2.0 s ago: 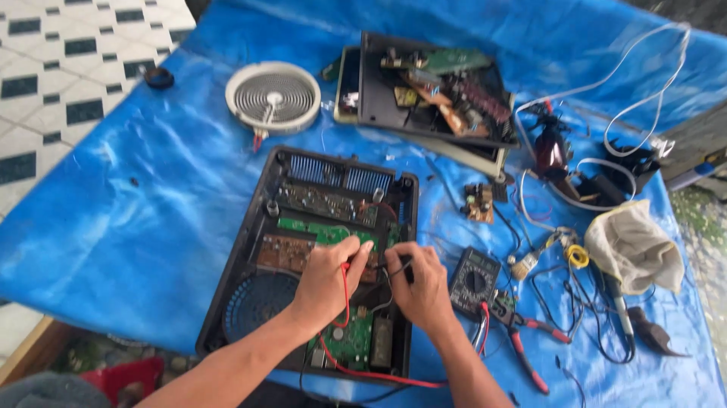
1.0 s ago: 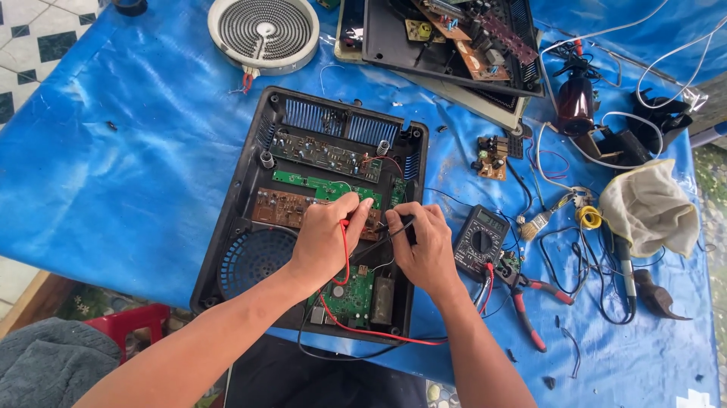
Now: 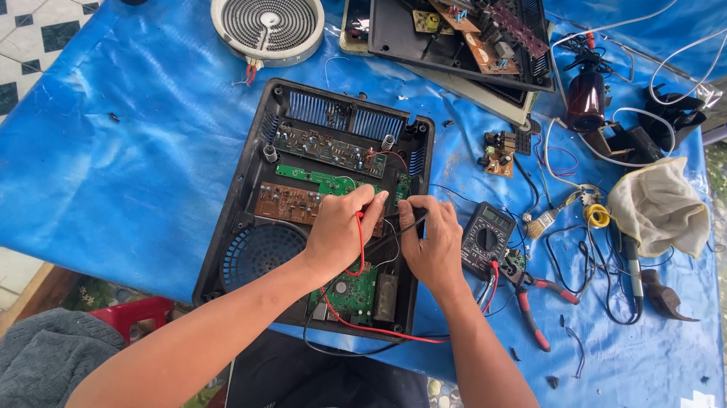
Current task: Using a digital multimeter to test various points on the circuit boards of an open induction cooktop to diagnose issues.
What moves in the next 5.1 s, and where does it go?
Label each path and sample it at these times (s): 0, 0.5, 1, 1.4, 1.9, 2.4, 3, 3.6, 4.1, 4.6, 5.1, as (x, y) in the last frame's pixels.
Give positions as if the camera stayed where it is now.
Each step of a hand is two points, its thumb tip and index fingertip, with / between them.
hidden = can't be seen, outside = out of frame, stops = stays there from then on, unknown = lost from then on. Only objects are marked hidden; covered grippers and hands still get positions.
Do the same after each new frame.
red multimeter probe: (359, 214) (359, 210) (364, 209) (360, 208) (351, 197) (355, 200) (355, 199) (353, 199) (352, 200) (353, 199) (344, 194)
left hand: (385, 194)/(369, 220) (384, 191)/(368, 216) (389, 191)/(373, 215) (385, 187)/(370, 213) (372, 174)/(361, 202) (376, 177)/(365, 204) (377, 177)/(366, 204) (374, 177)/(363, 205) (372, 176)/(361, 204) (373, 176)/(362, 204) (365, 171)/(354, 200)
right hand: (405, 203)/(407, 213) (399, 204)/(403, 213) (399, 203)/(403, 211) (400, 203)/(402, 212) (403, 203)/(404, 207) (398, 201)/(400, 206) (399, 199)/(401, 205) (399, 200)/(401, 206) (396, 200)/(398, 208) (395, 202)/(398, 209) (391, 203)/(391, 207)

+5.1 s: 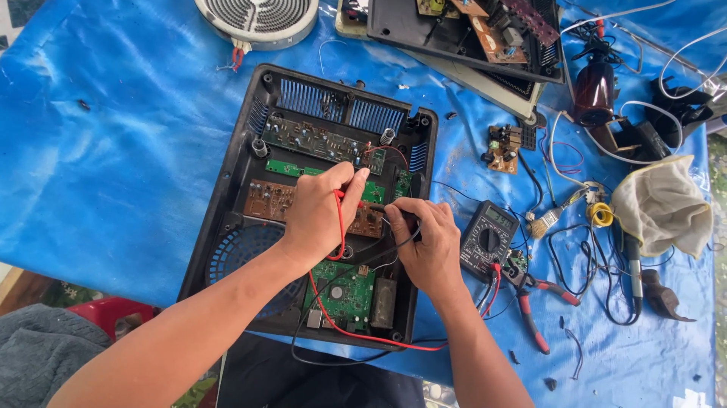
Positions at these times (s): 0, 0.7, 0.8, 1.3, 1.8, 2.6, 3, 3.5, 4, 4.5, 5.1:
red multimeter probe: (341, 195) (340, 195) (340, 195) (340, 196) (339, 196) (335, 191) (335, 192) (338, 191) (340, 194) (340, 194) (330, 185)
left hand: (364, 170)/(351, 200) (362, 170)/(351, 201) (361, 170)/(350, 200) (361, 171)/(351, 201) (360, 177)/(348, 205) (358, 170)/(348, 200) (358, 168)/(346, 199) (359, 166)/(348, 198) (364, 170)/(351, 202) (363, 169)/(350, 200) (353, 159)/(341, 192)

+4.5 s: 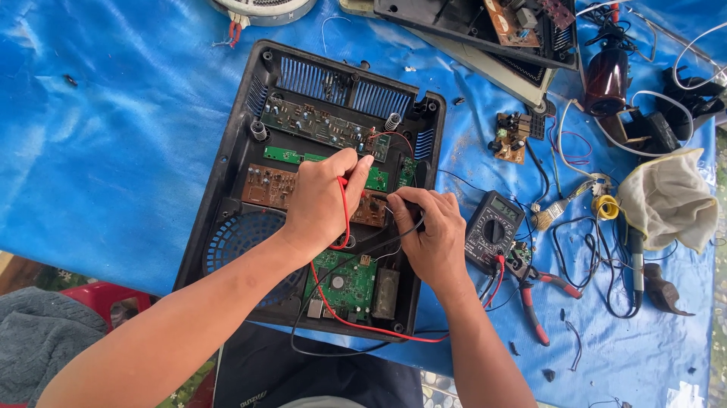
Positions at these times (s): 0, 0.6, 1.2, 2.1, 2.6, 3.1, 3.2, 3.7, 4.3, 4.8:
red multimeter probe: (343, 181) (332, 171) (336, 174) (335, 173) (296, 144) (288, 138) (288, 136) (289, 138) (303, 141) (302, 143)
black multimeter probe: (407, 205) (404, 206) (400, 207) (402, 208) (392, 187) (377, 179) (376, 179) (376, 174) (378, 176) (399, 171)
left hand: (367, 155)/(354, 188) (358, 144)/(344, 179) (359, 150)/(346, 182) (354, 150)/(341, 182) (318, 116)/(305, 155) (305, 110)/(299, 146) (304, 108)/(299, 144) (301, 109)/(299, 142) (316, 125)/(308, 147) (314, 123)/(310, 148)
right hand: (395, 195)/(394, 199) (390, 198)/(390, 202) (384, 200)/(385, 201) (388, 200)/(386, 201) (376, 183)/(376, 185) (362, 175)/(360, 177) (361, 176)/(359, 177) (360, 171)/(360, 172) (363, 173)/(363, 176) (386, 162)/(386, 166)

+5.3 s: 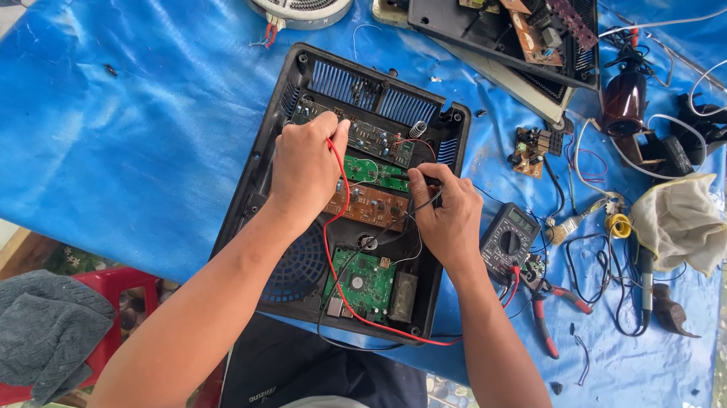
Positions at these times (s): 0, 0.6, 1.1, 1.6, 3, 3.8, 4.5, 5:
red multimeter probe: (331, 144) (330, 145) (334, 148) (330, 143) (341, 158) (345, 164) (347, 166) (352, 169)
black multimeter probe: (426, 180) (429, 182) (428, 181) (438, 175) (418, 189) (405, 195) stops
left hand: (345, 121)/(340, 147) (350, 123)/(341, 148) (352, 125)/(345, 150) (349, 114)/(341, 144) (365, 135)/(349, 169) (366, 144)/(349, 174) stops
right hand: (414, 171)/(413, 175) (418, 173)/(416, 178) (418, 172)/(416, 177) (429, 166)/(427, 171) (410, 181)/(404, 187) (395, 188)/(392, 190) stops

